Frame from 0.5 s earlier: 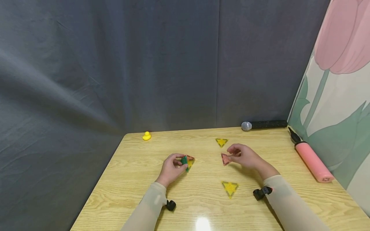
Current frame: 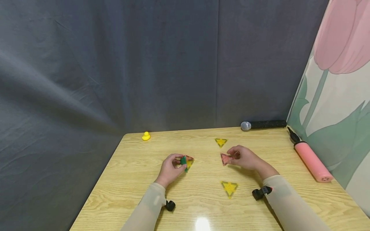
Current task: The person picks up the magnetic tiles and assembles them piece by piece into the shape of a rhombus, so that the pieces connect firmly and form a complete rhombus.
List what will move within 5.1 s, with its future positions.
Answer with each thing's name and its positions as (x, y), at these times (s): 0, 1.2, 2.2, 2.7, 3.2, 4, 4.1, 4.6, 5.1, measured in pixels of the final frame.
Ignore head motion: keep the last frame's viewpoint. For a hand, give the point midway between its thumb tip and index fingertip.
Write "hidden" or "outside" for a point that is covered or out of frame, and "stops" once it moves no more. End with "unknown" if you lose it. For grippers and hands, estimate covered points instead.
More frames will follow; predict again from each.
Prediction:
red triangular magnetic tile: (225, 158) (225, 158) (226, 159) (227, 157) (228, 157) (232, 147) (233, 146) (235, 144) (235, 143)
left hand: (190, 161) (187, 160) (187, 161) (187, 161) (186, 158) (194, 158) (197, 159) (214, 173) (226, 186)
right hand: (232, 158) (231, 160) (230, 161) (230, 159) (233, 152) (240, 145) (241, 143) (243, 139) (243, 139)

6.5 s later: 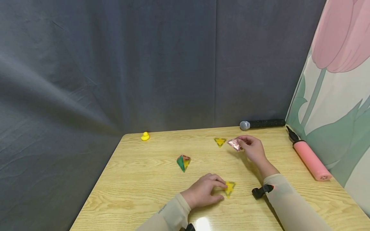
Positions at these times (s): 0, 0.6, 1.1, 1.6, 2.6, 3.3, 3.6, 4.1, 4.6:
red triangular magnetic tile: (235, 144) (234, 145) (233, 145) (232, 146) (227, 149) (223, 154) (221, 156) (218, 160) (216, 164)
yellow triangular magnetic tile: (229, 187) (224, 183) (220, 180) (217, 176) (214, 172) stops
left hand: (230, 193) (225, 188) (222, 184) (218, 180) (215, 176) stops
right hand: (242, 140) (241, 140) (241, 141) (239, 142) (235, 147) (230, 150) (228, 153) (225, 157) (222, 161)

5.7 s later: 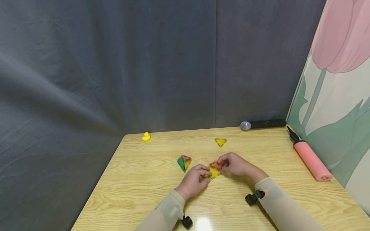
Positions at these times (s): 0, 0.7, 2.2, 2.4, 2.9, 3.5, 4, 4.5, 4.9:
right hand: (223, 170) (223, 169) (230, 156) (231, 155) (232, 153) (232, 148) (232, 142) (229, 139) (228, 141)

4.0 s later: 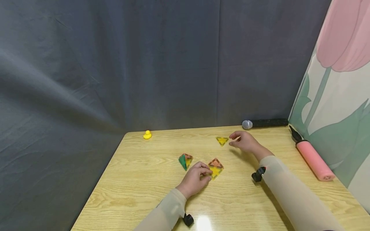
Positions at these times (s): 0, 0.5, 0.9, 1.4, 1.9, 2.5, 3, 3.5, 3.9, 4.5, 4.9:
yellow triangular magnetic tile: (222, 141) (222, 141) (222, 140) (222, 140) (222, 140) (223, 140) (224, 139) (225, 140) (227, 141) (231, 140) (232, 141)

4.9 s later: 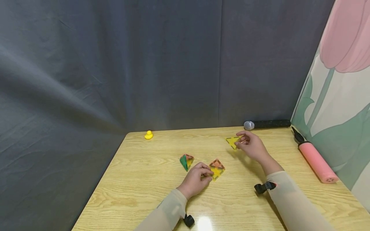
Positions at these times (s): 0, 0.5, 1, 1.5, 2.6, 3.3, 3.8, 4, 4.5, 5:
yellow triangular magnetic tile: (233, 142) (234, 142) (233, 147) (231, 153) (225, 163) (223, 167) (221, 169) (221, 170) (219, 172) (219, 173)
right hand: (240, 139) (242, 142) (242, 145) (240, 151) (232, 160) (230, 163) (228, 166) (227, 166) stops

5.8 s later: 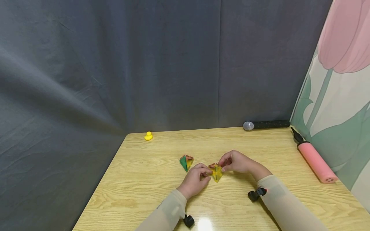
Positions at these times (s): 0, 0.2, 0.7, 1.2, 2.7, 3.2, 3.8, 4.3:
left hand: (216, 175) (216, 176) (216, 176) (215, 173) (188, 154) (189, 159) (189, 161) (192, 163)

